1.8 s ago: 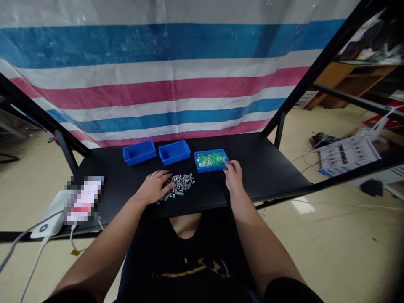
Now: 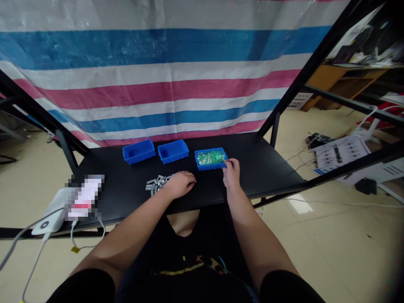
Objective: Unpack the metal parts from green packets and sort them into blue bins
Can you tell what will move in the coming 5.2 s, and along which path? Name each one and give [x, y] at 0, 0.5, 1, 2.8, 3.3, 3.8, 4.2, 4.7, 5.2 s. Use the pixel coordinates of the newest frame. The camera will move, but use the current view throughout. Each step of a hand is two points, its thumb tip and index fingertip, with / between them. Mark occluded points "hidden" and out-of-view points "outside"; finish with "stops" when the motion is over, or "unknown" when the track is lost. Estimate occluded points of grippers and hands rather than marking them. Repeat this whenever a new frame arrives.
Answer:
blue plastic bin: [211, 159] [211, 159] [211, 159] [201, 160] [199, 163] [201, 158] [204, 154] [215, 148] [227, 147]
bunch of green packets: [211, 157] [211, 157] [211, 157] [201, 161] [197, 167] [197, 168] [201, 167] stops
left hand: [194, 184]/[199, 184] [191, 189]/[196, 186] [167, 198]/[159, 178] [169, 200]/[162, 175] [169, 200]/[162, 175] [168, 200]/[162, 175] [168, 200]/[162, 175] [168, 200]/[162, 174] [163, 192]/[159, 174]
right hand: [225, 160]/[229, 161] [226, 160]/[229, 161] [225, 160]/[228, 160] [203, 174]/[213, 156] [201, 175]/[210, 157] [209, 167]/[214, 159] [211, 167]/[218, 158] [218, 164]/[229, 158] [236, 153]/[245, 153]

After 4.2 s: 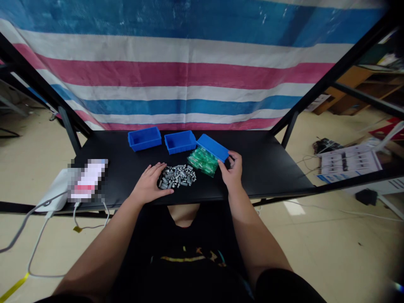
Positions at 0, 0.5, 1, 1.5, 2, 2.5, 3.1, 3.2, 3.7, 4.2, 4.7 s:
blue plastic bin: [213, 148] [227, 142] [237, 143] [224, 139] [214, 139] [211, 140] stops
left hand: [172, 191]/[167, 165] [173, 191]/[167, 165] [168, 183]/[164, 164] [161, 177]/[159, 164] [153, 169]/[152, 171] [164, 153]/[159, 144] [169, 149]/[162, 137] [167, 148]/[161, 139] [158, 147]/[156, 139] [118, 173]/[104, 162] [164, 158]/[169, 147]
right hand: [219, 162]/[228, 153] [227, 159]/[240, 154] [247, 149]/[256, 150] [231, 139]/[239, 134] [223, 142]/[226, 136] [239, 139]/[239, 142] [234, 140]/[233, 142] [234, 140]/[232, 142] [227, 142]/[228, 138] [220, 146]/[220, 141] [222, 147]/[220, 142]

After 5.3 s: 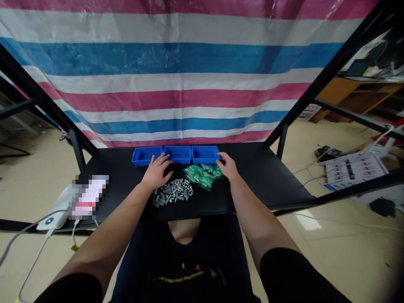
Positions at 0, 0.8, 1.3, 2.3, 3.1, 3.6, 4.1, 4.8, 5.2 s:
bunch of green packets: [203, 175] [202, 176] [200, 174] [208, 170] [221, 170] [234, 164] [203, 169] [151, 178] [152, 181]
left hand: [172, 172]/[174, 163] [168, 202]/[166, 183] [168, 204]/[168, 185] [168, 204]/[168, 185] [170, 205]/[169, 183] [168, 200]/[164, 184] [178, 187]/[166, 172] [149, 179]/[149, 176] [151, 176]/[150, 174]
right hand: [217, 160]/[217, 154] [199, 190]/[202, 166] [195, 188]/[195, 166] [209, 172]/[205, 166] [225, 166]/[226, 160] [239, 162]/[241, 160] unknown

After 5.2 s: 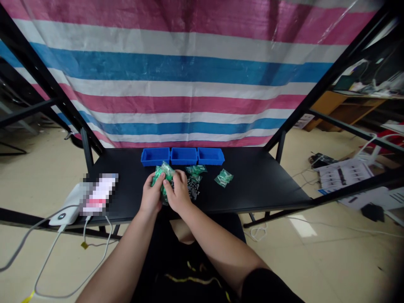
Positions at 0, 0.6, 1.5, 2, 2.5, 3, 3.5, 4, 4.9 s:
pile of small metal parts: [191, 189] [191, 189] [191, 189] [191, 189] [191, 189] [191, 189] [191, 189] [187, 191] [181, 194]
bunch of green packets: [163, 179] [163, 185] [164, 184] [164, 184] [165, 185] [168, 188] [160, 186] stops
small green packet: [223, 178] [220, 179] [209, 174] [192, 176] [196, 172] [201, 180] [202, 180] [201, 180] [209, 177]
left hand: [165, 174]/[162, 173] [163, 180]/[159, 174] [161, 185]/[158, 179] [170, 192]/[166, 179] [170, 191]/[168, 179] [176, 175]/[176, 169] [177, 170]/[179, 168] [196, 190]/[197, 183] [174, 160]/[173, 160]
right hand: [166, 181]/[167, 173] [213, 179]/[218, 169] [213, 172]/[209, 168] [187, 178]/[185, 170] [196, 175]/[194, 174] [198, 183]/[199, 174] [196, 185]/[199, 175] [197, 185]/[199, 174] [214, 162]/[215, 158]

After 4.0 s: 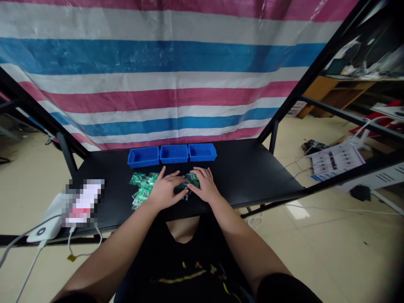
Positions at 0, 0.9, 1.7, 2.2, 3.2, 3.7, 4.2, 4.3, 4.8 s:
small green packet: [193, 178] [201, 174] [201, 174] [200, 172] [194, 153] [194, 153] hidden hidden hidden
small green packet: hidden hidden hidden hidden [198, 177] [196, 176] [199, 153] stops
left hand: [186, 190]/[187, 182] [164, 159]/[163, 159] [133, 189]/[130, 187] [134, 191]/[133, 189] [136, 192]/[136, 191] stops
right hand: [188, 184]/[190, 172] [206, 158]/[207, 153] [211, 175]/[208, 172] [208, 169]/[207, 170] [206, 180]/[196, 172] [204, 171]/[201, 172] [202, 167]/[203, 166] [204, 175]/[201, 170] [204, 167]/[202, 168]

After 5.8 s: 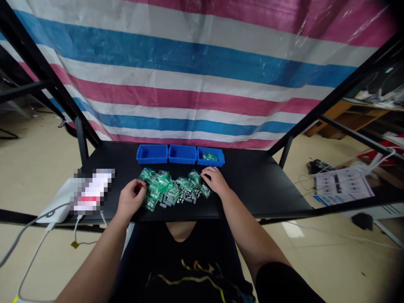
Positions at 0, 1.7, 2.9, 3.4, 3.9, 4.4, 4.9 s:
small green packet: [195, 178] [210, 163] [210, 157] [210, 157] hidden hidden hidden
small green packet: hidden [196, 175] [196, 175] [194, 176] [211, 158] stops
small green packet: [205, 192] [205, 192] [205, 192] [205, 192] [205, 192] [205, 192] [209, 184]
right hand: [203, 175]/[200, 176] [215, 165]/[219, 168] [217, 162]/[221, 162] [203, 181]/[195, 175] [212, 163]/[213, 162] [209, 182]/[205, 176] [210, 181]/[211, 178]

